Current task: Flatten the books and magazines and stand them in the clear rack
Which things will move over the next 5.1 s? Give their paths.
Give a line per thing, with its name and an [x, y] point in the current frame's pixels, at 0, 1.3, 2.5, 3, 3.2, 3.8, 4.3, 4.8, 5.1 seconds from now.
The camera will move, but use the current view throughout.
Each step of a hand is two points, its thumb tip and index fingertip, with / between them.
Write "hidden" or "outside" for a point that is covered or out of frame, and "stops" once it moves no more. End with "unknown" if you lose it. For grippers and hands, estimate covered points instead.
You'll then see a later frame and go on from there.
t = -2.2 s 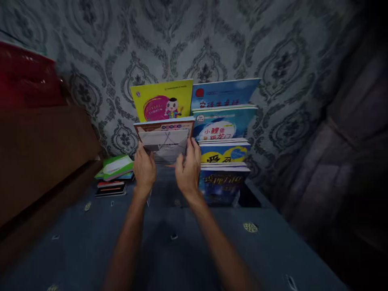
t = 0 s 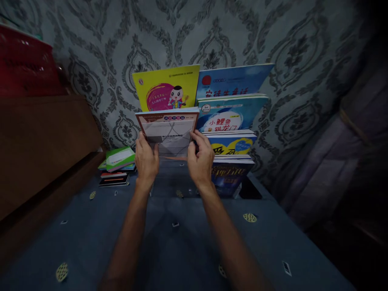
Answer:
green children's puzzle book: [119, 158] [119, 158] [119, 158] [120, 159] [120, 159] [120, 163] [121, 184] [126, 209] [129, 213]
left hand: [156, 142]/[143, 130] [153, 143]/[147, 133] [131, 166]/[126, 158] [130, 167]/[127, 162] [125, 167]/[126, 164] [123, 174]/[125, 171] [124, 206]/[127, 201] [128, 239]/[131, 234] [128, 203]/[126, 196]

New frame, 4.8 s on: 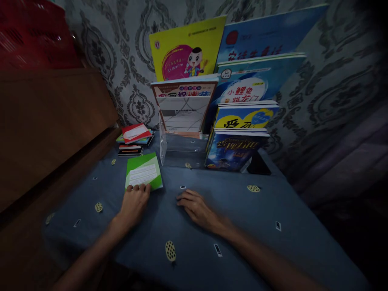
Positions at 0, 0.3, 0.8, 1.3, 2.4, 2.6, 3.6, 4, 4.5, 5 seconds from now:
green children's puzzle book: [143, 173] [145, 177] [142, 185] [148, 204] [194, 215] [194, 215] [193, 215] [193, 213] [193, 213] [192, 210]
left hand: [146, 193]/[148, 190] [144, 168]/[143, 163] [140, 167]/[140, 161] [146, 181]/[147, 172] [178, 184]/[183, 172] [178, 184]/[182, 172] [190, 186]/[195, 180] [206, 188]/[212, 182] [212, 203]/[218, 196] [219, 254]/[230, 244]
right hand: [183, 204]/[174, 207] [183, 204]/[175, 207] [183, 201]/[176, 205] [185, 198]/[176, 198] [186, 196]/[186, 180] [198, 192]/[198, 177] [215, 174]/[208, 169] [215, 174]/[207, 171] [214, 178]/[206, 174] [213, 180]/[205, 175]

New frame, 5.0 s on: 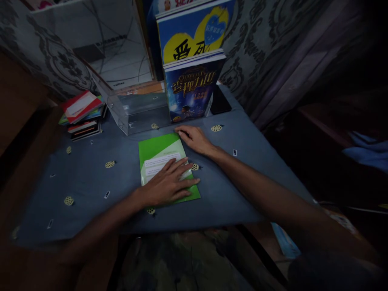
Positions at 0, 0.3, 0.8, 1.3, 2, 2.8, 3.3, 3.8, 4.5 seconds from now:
green children's puzzle book: [166, 167] [166, 168] [166, 168] [164, 167] [164, 169] [172, 192] [172, 155] [164, 131] [162, 156]
left hand: [190, 193]/[199, 181] [193, 205]/[203, 194] [151, 148]/[155, 138] [148, 146]/[154, 138] [149, 146]/[155, 139] [158, 160]/[167, 153] [139, 141]/[158, 149] unknown
right hand: [179, 132]/[172, 131] [179, 134]/[171, 131] [172, 142]/[166, 140] [146, 203]/[137, 189] [174, 209]/[160, 190] [198, 228]/[178, 221] [179, 158]/[176, 153] [175, 142]/[174, 140] [179, 152]/[177, 144]

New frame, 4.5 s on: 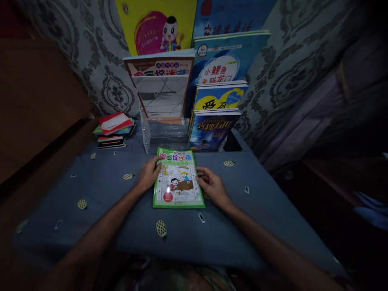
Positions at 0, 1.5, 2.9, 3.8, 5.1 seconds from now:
left hand: [161, 164]/[163, 159] [162, 163]/[164, 156] [190, 179]/[198, 176] [198, 208]/[209, 207] [161, 160]/[166, 156]
right hand: [195, 177]/[193, 170] [184, 164]/[181, 155] [193, 160]/[185, 153] [191, 162]/[184, 157] [167, 175]/[162, 171]

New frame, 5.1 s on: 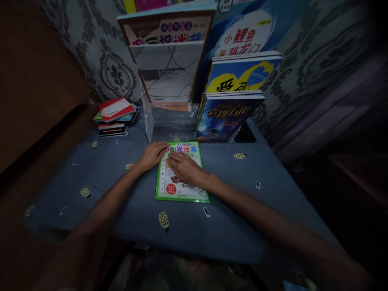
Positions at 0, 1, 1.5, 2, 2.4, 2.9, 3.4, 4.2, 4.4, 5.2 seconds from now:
green children's puzzle book: [181, 171] [181, 173] [181, 173] [159, 183] [157, 179] [159, 175] [159, 174] [157, 181] [163, 184] [164, 172]
left hand: [165, 151]/[170, 147] [158, 151]/[164, 142] [160, 151]/[165, 145] [165, 152]/[168, 148] [185, 173]/[181, 160] [189, 177]/[185, 166] [189, 173]/[186, 168] [175, 166]/[171, 154] [172, 161]/[162, 154] [161, 152]/[155, 148]
right hand: [171, 167]/[166, 163] [164, 157]/[159, 153] [185, 156]/[182, 148] [182, 175]/[180, 166] [194, 160]/[188, 159] [197, 158]/[191, 158] [199, 157]/[193, 157] [194, 168]/[187, 166] [192, 167]/[184, 163] [181, 161]/[176, 152]

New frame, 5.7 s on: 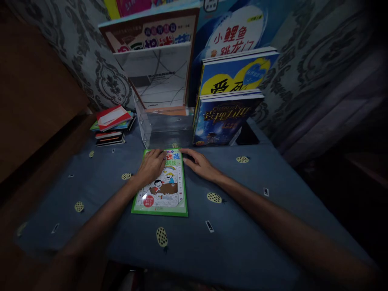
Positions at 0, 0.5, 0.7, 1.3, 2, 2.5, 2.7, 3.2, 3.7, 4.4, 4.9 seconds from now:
green children's puzzle book: [161, 181] [162, 180] [161, 180] [162, 178] [162, 181] [160, 180] [160, 180] [161, 182] [161, 184] [155, 196] [156, 195]
left hand: [165, 159]/[167, 153] [178, 164]/[184, 158] [179, 176]/[187, 170] [182, 215]/[194, 210] [158, 157]/[166, 154] [158, 157]/[166, 154] [158, 157]/[166, 154] [158, 158]/[165, 154] [156, 159]/[162, 157] [180, 177]/[176, 170] [188, 190]/[183, 183]
right hand: [183, 159]/[177, 151] [184, 157]/[177, 149] [183, 160]/[177, 151] [181, 163]/[177, 152] [167, 178]/[161, 171] [145, 222]/[131, 217] [149, 223]/[139, 210] [168, 176]/[164, 166] [174, 167]/[171, 158] [195, 174]/[185, 168] [197, 172]/[187, 167]

